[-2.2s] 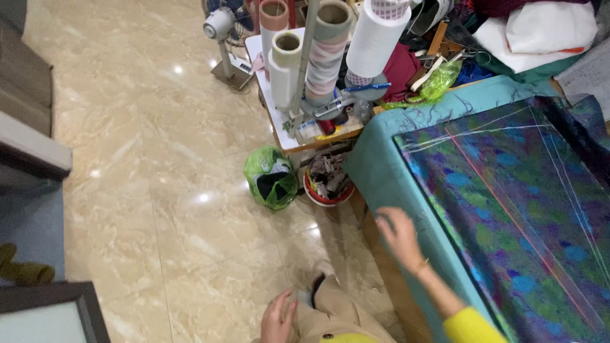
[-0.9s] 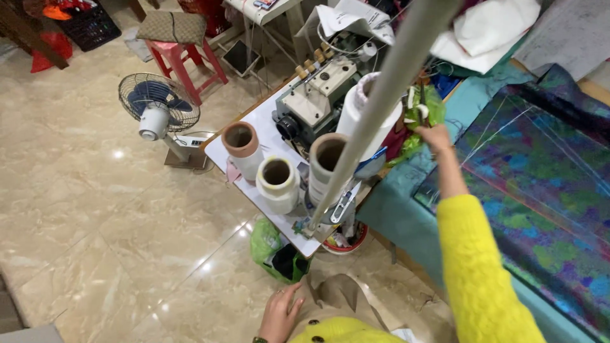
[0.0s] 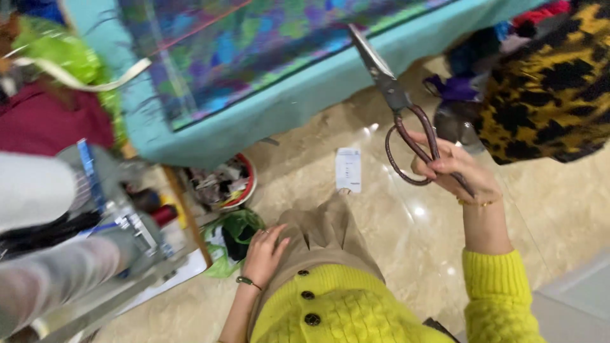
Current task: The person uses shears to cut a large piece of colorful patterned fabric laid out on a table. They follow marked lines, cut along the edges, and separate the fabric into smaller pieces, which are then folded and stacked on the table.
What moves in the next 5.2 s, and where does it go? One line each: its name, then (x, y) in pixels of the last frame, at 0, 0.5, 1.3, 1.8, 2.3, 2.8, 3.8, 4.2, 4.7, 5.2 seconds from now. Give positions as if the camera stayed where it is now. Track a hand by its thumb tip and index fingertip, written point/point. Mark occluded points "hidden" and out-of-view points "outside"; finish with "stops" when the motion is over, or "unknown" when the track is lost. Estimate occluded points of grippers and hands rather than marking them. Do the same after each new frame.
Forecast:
large tailor's shears: (400, 107) (513, 117) (604, 94) (527, 35) outside (521, 10) outside outside outside outside
left hand: (288, 240)/(286, 226) (335, 198)/(333, 188) (343, 189)/(337, 185) (444, 54)/(440, 30) outside outside (475, 5)/outside (475, 5)/outside (474, 6)/outside (476, 12)/outside
right hand: (433, 165)/(408, 134) (523, 172)/(509, 149) (599, 141)/(577, 117) (521, 44)/(500, 42) outside/(476, 4) (520, 7)/(503, 19) outside outside outside outside

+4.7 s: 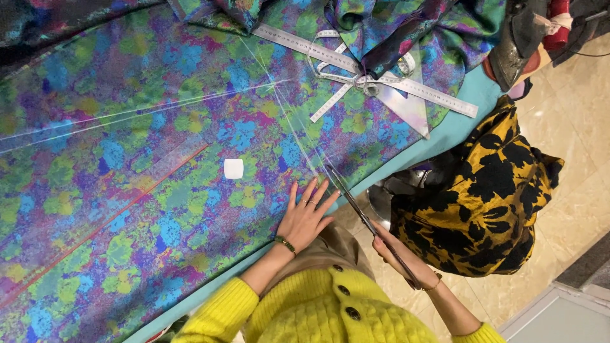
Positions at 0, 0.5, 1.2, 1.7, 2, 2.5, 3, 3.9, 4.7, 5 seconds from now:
large tailor's shears: (370, 227) (369, 228) (357, 217) (347, 199) (342, 189) (337, 181) (331, 170) (321, 151) (313, 134) (314, 133)
left hand: (333, 218)/(339, 191) (336, 225)/(341, 195) (336, 225)/(338, 193) (337, 226)/(336, 193) (336, 226)/(335, 192) (334, 226)/(331, 193) (332, 226)/(329, 191) (330, 221)/(327, 189) stops
right hand: (372, 238)/(362, 217) (370, 236)/(353, 223) (357, 216)/(354, 231) (345, 199)/(344, 217) (338, 187)/(340, 205) (329, 177)/(336, 197) (322, 165)/(326, 177) (314, 147)/(315, 157) (304, 125)/(311, 149) (305, 128)/(310, 149)

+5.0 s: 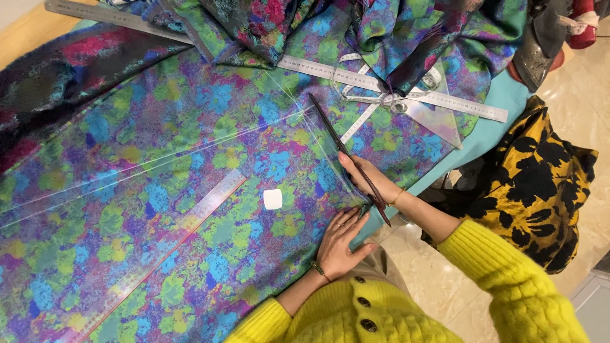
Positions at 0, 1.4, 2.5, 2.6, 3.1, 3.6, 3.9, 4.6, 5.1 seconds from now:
large tailor's shears: (348, 157) (376, 88) (357, 72) (354, 73) (356, 69) (351, 72) (349, 73) (330, 81) (318, 87)
left hand: (376, 243)/(370, 211) (356, 140)/(325, 119) stops
right hand: (340, 154)/(345, 172) (381, 85)/(371, 98) (367, 68)/(354, 78) (363, 71)/(348, 80) (367, 64)/(354, 81) (357, 72)/(346, 84) (354, 74)/(347, 83) (336, 85)/(345, 91) (321, 90)/(333, 96)

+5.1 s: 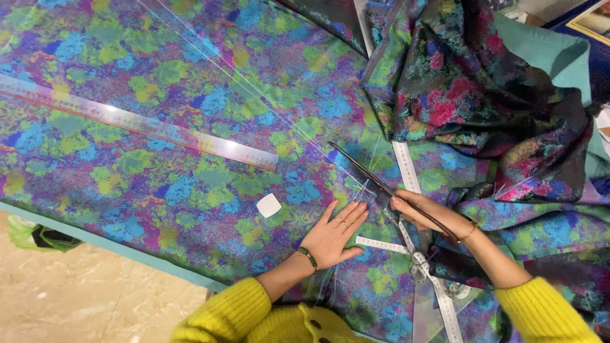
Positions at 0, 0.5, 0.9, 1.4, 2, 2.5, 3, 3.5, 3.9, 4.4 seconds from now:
large tailor's shears: (392, 192) (378, 182) (363, 169) (346, 159) (327, 146) (309, 132) (294, 112) (273, 92) (264, 82) (258, 76)
left hand: (364, 251)/(368, 212) (363, 252)/(367, 213) (362, 252)/(366, 213) (361, 253)/(366, 213) (357, 254)/(363, 216) (354, 250)/(361, 215) (351, 246)/(362, 214) (345, 241)/(360, 214) (306, 209)/(320, 179) (245, 137)/(235, 95)
right hand: (391, 198)/(392, 210) (377, 184)/(379, 199) (361, 169)/(360, 182) (343, 163)/(346, 179) (324, 151)/(331, 166) (305, 136)/(315, 153) (288, 113)/(300, 131) (267, 95)/(279, 116) (256, 84)/(266, 106) (249, 75)/(265, 98)

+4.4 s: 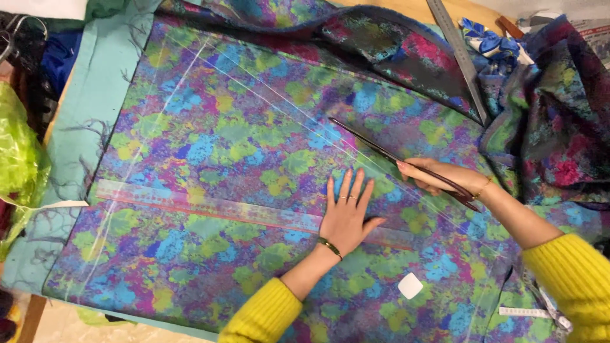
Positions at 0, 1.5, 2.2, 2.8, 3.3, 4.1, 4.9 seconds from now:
large tailor's shears: (400, 163) (335, 116) (308, 99) (287, 88) (277, 80) (255, 65) (255, 57)
right hand: (396, 165)/(406, 182) (331, 116)/(340, 136) (301, 100)/(314, 124) (279, 86)/(297, 110) (268, 78)/(289, 101) (243, 65)/(271, 84) (242, 56)/(270, 84)

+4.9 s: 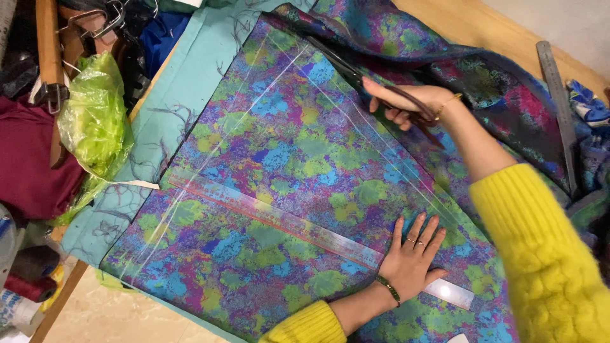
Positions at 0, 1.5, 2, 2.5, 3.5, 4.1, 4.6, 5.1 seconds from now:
large tailor's shears: (370, 84) (469, 335) outside outside hidden outside outside outside
clear ruler with red edge: (312, 234) (312, 234) (312, 234) (312, 234) (329, 257) (346, 340) outside outside
left hand: (447, 273)/(446, 230) (442, 271)/(444, 239) (339, 285)/(326, 253) (223, 316)/(201, 280) (240, 175)/(246, 170) (259, 276)/(275, 258) (103, 258)/(109, 247) (102, 255)/(109, 267)
right hand: (361, 82)/(372, 112) outside unknown

